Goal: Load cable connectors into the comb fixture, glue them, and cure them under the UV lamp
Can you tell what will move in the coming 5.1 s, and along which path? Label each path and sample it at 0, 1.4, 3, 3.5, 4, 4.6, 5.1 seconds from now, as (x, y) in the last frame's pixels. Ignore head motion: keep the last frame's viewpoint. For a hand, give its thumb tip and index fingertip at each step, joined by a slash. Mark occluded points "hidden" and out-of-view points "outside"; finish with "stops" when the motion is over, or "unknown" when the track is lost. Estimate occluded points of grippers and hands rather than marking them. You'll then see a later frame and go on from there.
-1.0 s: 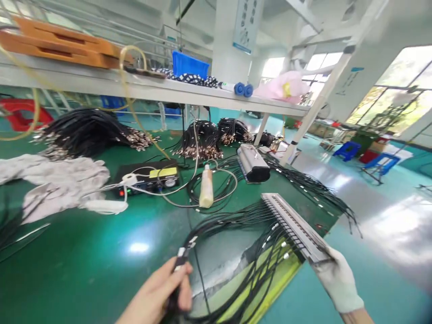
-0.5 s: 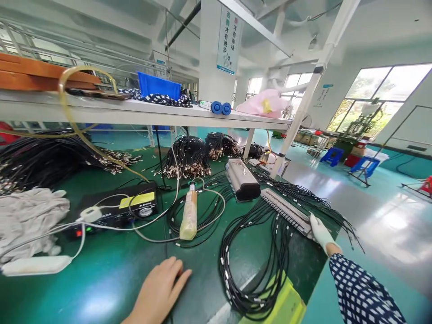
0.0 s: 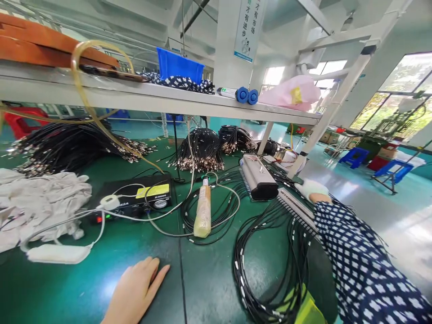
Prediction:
metal comb fixture with hinged lid: (246, 182) (246, 182) hidden hidden outside outside outside
silver UV lamp: (259, 176) (308, 204) (284, 204) stops
tape-wrapped glue dispenser: (203, 211) (203, 211) (188, 212) (208, 218) stops
bundle of black cables: (213, 207) (213, 207) hidden (195, 301) outside outside outside
left hand: (169, 266)/(155, 282) (166, 268)/(148, 285) (192, 236)/(186, 226) outside/(125, 323) unknown

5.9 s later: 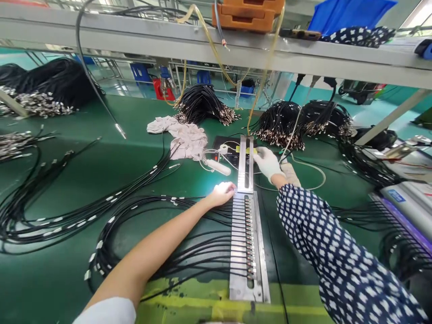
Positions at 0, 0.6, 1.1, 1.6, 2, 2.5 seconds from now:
bundle of black cables: (155, 238) (154, 255) (156, 252) (153, 248) (156, 245) (152, 225)
left hand: (232, 193)/(234, 191) (188, 220)/(183, 217) (191, 210)/(178, 217) (186, 278)/(184, 275) (209, 257)/(192, 263) (194, 225)/(189, 210)
right hand: (254, 155)/(256, 150) (256, 204)/(253, 201) stops

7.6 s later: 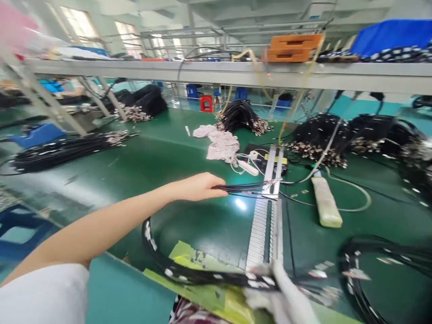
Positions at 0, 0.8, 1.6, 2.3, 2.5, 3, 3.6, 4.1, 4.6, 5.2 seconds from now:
metal comb fixture with hinged lid: (267, 221) (264, 235) (264, 241) (265, 236) (264, 236) (265, 234) (266, 233) stops
bundle of black cables: (175, 243) (188, 220) (195, 226) (198, 225) (199, 224) (202, 223) (204, 222) (204, 223) (209, 221) (209, 221)
left hand: (227, 194)/(215, 196) (233, 213)/(227, 216) (251, 211)/(252, 213) (254, 207)/(256, 211) (254, 207)/(255, 211) (255, 205)/(256, 210) stops
right hand: (260, 258)/(238, 271) (279, 204)/(274, 199) (286, 208)/(281, 209) (285, 210)/(280, 211) stops

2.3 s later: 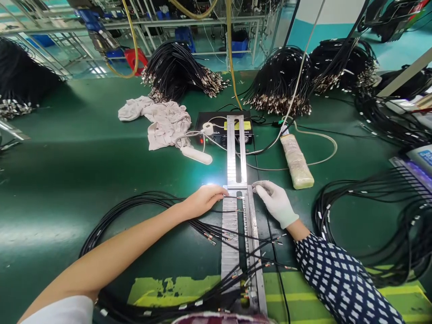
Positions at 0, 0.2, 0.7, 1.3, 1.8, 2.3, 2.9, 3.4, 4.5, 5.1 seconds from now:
bundle of black cables: (152, 252) (152, 251) (154, 252) (155, 250) (156, 250) (159, 249) (161, 247) stops

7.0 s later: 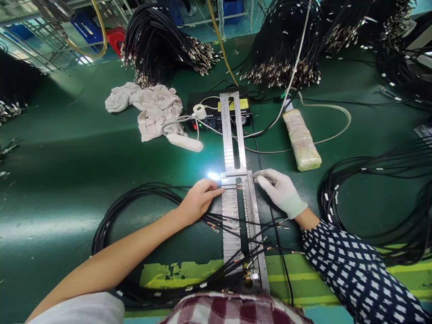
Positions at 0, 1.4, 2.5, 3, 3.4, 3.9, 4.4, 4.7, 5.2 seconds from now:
bundle of black cables: (161, 243) (153, 254) (154, 249) (156, 247) (157, 252) (155, 258) (158, 252) (153, 253) (153, 252)
left hand: (214, 193)/(225, 190) (216, 209)/(219, 207) (219, 195)/(227, 193) (221, 196)/(229, 193) (214, 214)/(222, 203) (198, 228)/(200, 228) (171, 208)/(177, 202) (221, 212)/(227, 203) (206, 206)/(217, 200)
right hand: (259, 178)/(254, 177) (251, 209)/(249, 197) (261, 183)/(259, 179) (260, 184)/(259, 181) (261, 189)/(259, 186) (262, 195)/(260, 192) stops

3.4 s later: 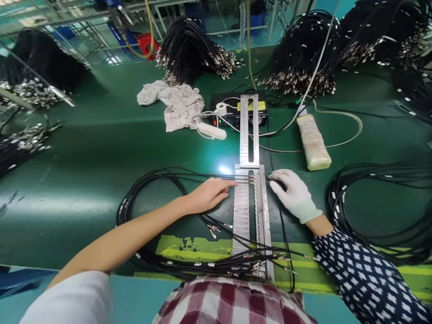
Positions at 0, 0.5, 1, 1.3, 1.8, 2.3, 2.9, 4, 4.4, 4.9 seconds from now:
left hand: (227, 198)/(234, 191) (212, 208)/(214, 208) (189, 190)/(195, 185) (233, 199)/(239, 192) (221, 191)/(230, 187) (223, 185)/(235, 187) (221, 192)/(235, 187) (232, 199)/(238, 196) (228, 192)/(239, 190) (231, 190)/(241, 190)
right hand: (271, 183)/(269, 180) (272, 188)/(270, 186) (273, 186)/(270, 183) (273, 188)/(270, 185) (273, 187)/(269, 185) (273, 187)/(269, 185) (273, 185)/(270, 184) (275, 191)/(269, 195) (274, 188)/(268, 191) (273, 187)/(267, 191)

